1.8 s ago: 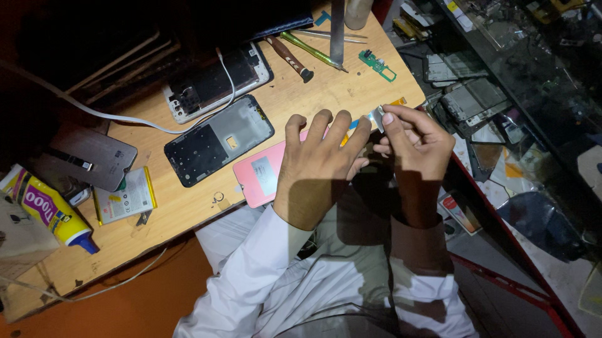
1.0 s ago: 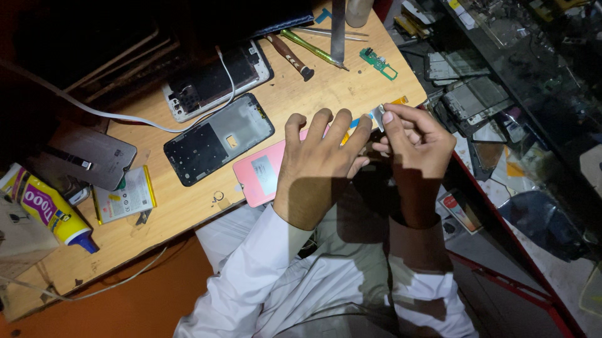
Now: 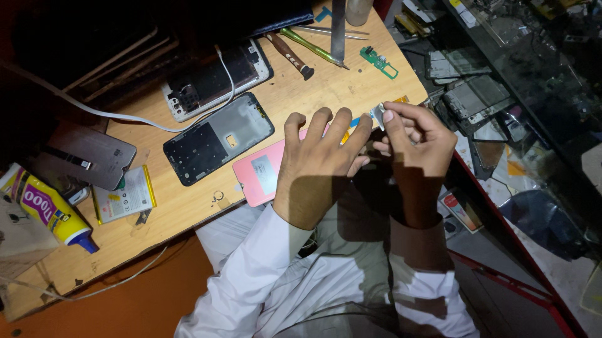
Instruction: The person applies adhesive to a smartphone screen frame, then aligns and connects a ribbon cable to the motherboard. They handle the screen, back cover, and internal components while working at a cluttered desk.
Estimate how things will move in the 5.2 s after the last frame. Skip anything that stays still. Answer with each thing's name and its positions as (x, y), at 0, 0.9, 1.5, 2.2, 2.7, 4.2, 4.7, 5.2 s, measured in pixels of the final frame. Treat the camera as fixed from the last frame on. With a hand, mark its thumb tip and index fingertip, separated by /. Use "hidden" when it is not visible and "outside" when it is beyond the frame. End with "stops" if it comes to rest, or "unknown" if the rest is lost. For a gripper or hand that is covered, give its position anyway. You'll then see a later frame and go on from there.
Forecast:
pink-backed phone screen with ribbon cable: (275, 170) (275, 170) (275, 170) (275, 170) (275, 170) (275, 170) (325, 202) (362, 263)
small dark gray blade: (379, 115) (380, 115) (377, 117) (380, 117) (403, 102) (361, 76) stops
left hand: (363, 162)/(365, 117) (363, 162)/(365, 117) (371, 159)/(365, 117) (366, 118)/(377, 107) (359, 119)/(371, 111) (308, 258)/(313, 251) (297, 245)/(305, 230) (302, 232)/(310, 216)
right hand: (387, 113)/(386, 105) (388, 112)/(387, 104) (386, 114)/(385, 105) (392, 114)/(389, 108) (414, 100)/(418, 93) (400, 138)/(406, 132) (365, 194)/(373, 172) (397, 240)/(405, 214)

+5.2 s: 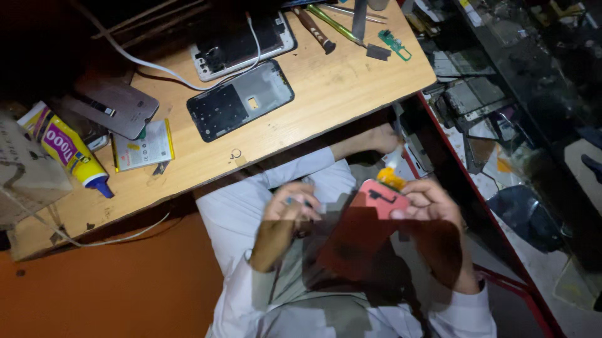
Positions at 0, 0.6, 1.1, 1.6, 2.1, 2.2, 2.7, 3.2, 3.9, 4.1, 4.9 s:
pink-backed phone screen with ribbon cable: (362, 230) (355, 222) (343, 235) (335, 228) (334, 228) (334, 228) (331, 226) (336, 224) (351, 203) (349, 189) (329, 187)
left hand: (306, 202)/(314, 189) (330, 218)/(342, 203) (326, 231)/(330, 218) (321, 228)/(327, 216) (323, 232)/(329, 210) (327, 235)/(331, 211) (335, 227)/(329, 208) (333, 203)/(334, 203) (307, 206)/(323, 192) (296, 199)/(305, 180) (334, 197)/(313, 146)
right hand: (394, 214)/(403, 191) (389, 206)/(391, 185) (357, 188)/(353, 192) (347, 192)/(347, 192) (343, 192)/(341, 192) (342, 192)/(339, 190) (340, 193)/(338, 186) (339, 190)/(340, 183) (381, 166)/(380, 159) (395, 178)/(400, 161) (331, 237)/(346, 215)

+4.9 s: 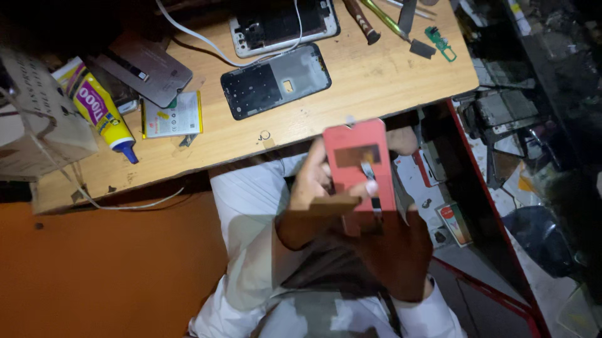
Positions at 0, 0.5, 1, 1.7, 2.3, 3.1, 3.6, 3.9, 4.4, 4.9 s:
pink-backed phone screen with ribbon cable: (360, 177) (418, 199) (438, 195) (386, 173) (352, 173) (344, 157) (336, 159) (333, 160) (327, 158) (311, 100)
black and gray phone frame with motherboard: (277, 81) (277, 81) (269, 89) (293, 168) (330, 164) (358, 152) (345, 158) (339, 160) (331, 158) (309, 106)
left hand: (372, 187)/(355, 131) (256, 140)/(218, 85) (233, 126)/(200, 65) (220, 201)/(249, 99) (301, 211)/(298, 109) (337, 170)/(321, 100) (333, 169)/(319, 102) (331, 161)/(316, 100) (322, 155)/(310, 98) (280, 72)/(292, 34)
right hand: (350, 227)/(369, 208) (444, 236)/(406, 186) (459, 230)/(422, 174) (380, 241)/(394, 173) (362, 233)/(367, 170) (363, 219)/(365, 156) (356, 218)/(352, 160) (352, 218)/(347, 159) (344, 216)/(341, 157) (326, 163)/(329, 106)

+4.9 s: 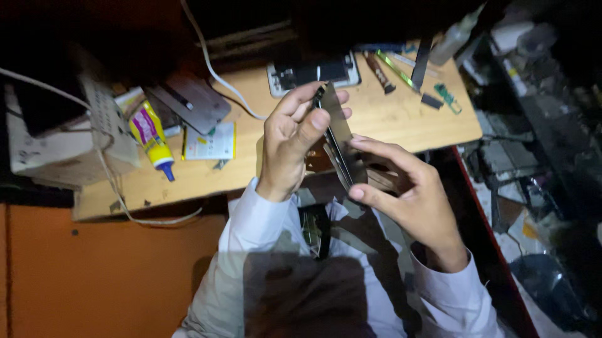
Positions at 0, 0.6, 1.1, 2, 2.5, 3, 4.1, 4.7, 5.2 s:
pink-backed phone screen with ribbon cable: (341, 139) (328, 117) (336, 122) (349, 148) hidden hidden hidden hidden hidden
black and gray phone frame with motherboard: (332, 141) (319, 123) (333, 127) (349, 149) (346, 147) (330, 137) (340, 130) (341, 131) (343, 140)
left hand: (321, 117)/(327, 85) (300, 86)/(319, 66) (314, 98)/(326, 65) (308, 134)/(306, 104) (304, 146)/(291, 103) (344, 145)/(326, 102) (350, 127)/(341, 105) (350, 126)/(342, 109) (352, 136)/(353, 116)
right hand: (352, 193)/(355, 144) (334, 170)/(338, 124) (337, 168)/(341, 127) (388, 155)/(396, 131) (389, 183)/(391, 173) (352, 195)/(358, 173) (360, 121)/(363, 105) (359, 121)/(365, 109) (384, 130)/(375, 112)

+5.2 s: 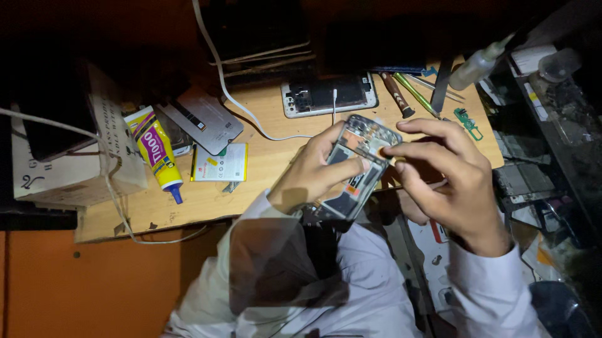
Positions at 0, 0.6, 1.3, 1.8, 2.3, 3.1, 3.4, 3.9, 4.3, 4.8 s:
black and gray phone frame with motherboard: (356, 171) (344, 187) (343, 186) (344, 187) (343, 189) (337, 194) (338, 194) (338, 194) (339, 194) (342, 201)
left hand: (364, 166)/(365, 144) (357, 182)/(374, 172) (356, 178)/(358, 173) (356, 182)/(374, 170) (355, 182)/(374, 171) (346, 187)/(367, 185) (345, 187)/(372, 184) (345, 187)/(366, 187) (349, 187)/(365, 186) (353, 191)/(371, 185)
right hand: (399, 165)/(391, 147) (387, 193)/(372, 174) (378, 194)/(366, 176) (370, 194)/(365, 174) (370, 192)/(364, 173) (370, 193)/(363, 179) (366, 198)/(363, 176) (363, 198)/(366, 176) (368, 198)/(363, 179) (373, 206)/(365, 188)

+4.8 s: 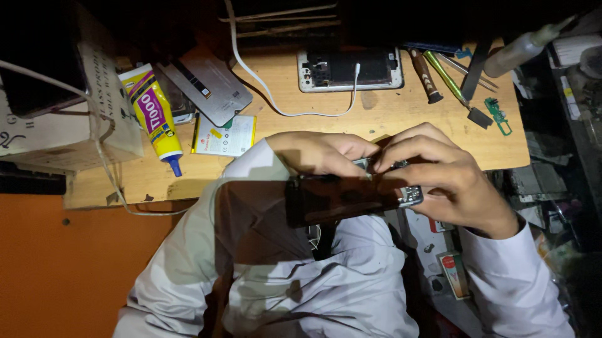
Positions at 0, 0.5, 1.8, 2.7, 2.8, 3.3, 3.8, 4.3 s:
black and gray phone frame with motherboard: (354, 192) (395, 167) (403, 247) (400, 218) (396, 197) (389, 173) stops
left hand: (367, 182)/(385, 177) (399, 163)/(393, 133) (381, 229)/(389, 221) (355, 197)/(367, 182) (357, 186)/(367, 167) (352, 168)/(364, 146) (352, 167)/(362, 144) (353, 160)/(367, 144)
right hand: (390, 202)/(383, 182) (419, 215)/(448, 171) (436, 306)/(415, 243) (419, 252)/(387, 193) (415, 229)/(388, 176) (406, 207)/(382, 159) (409, 208)/(385, 158) (404, 203)/(383, 158)

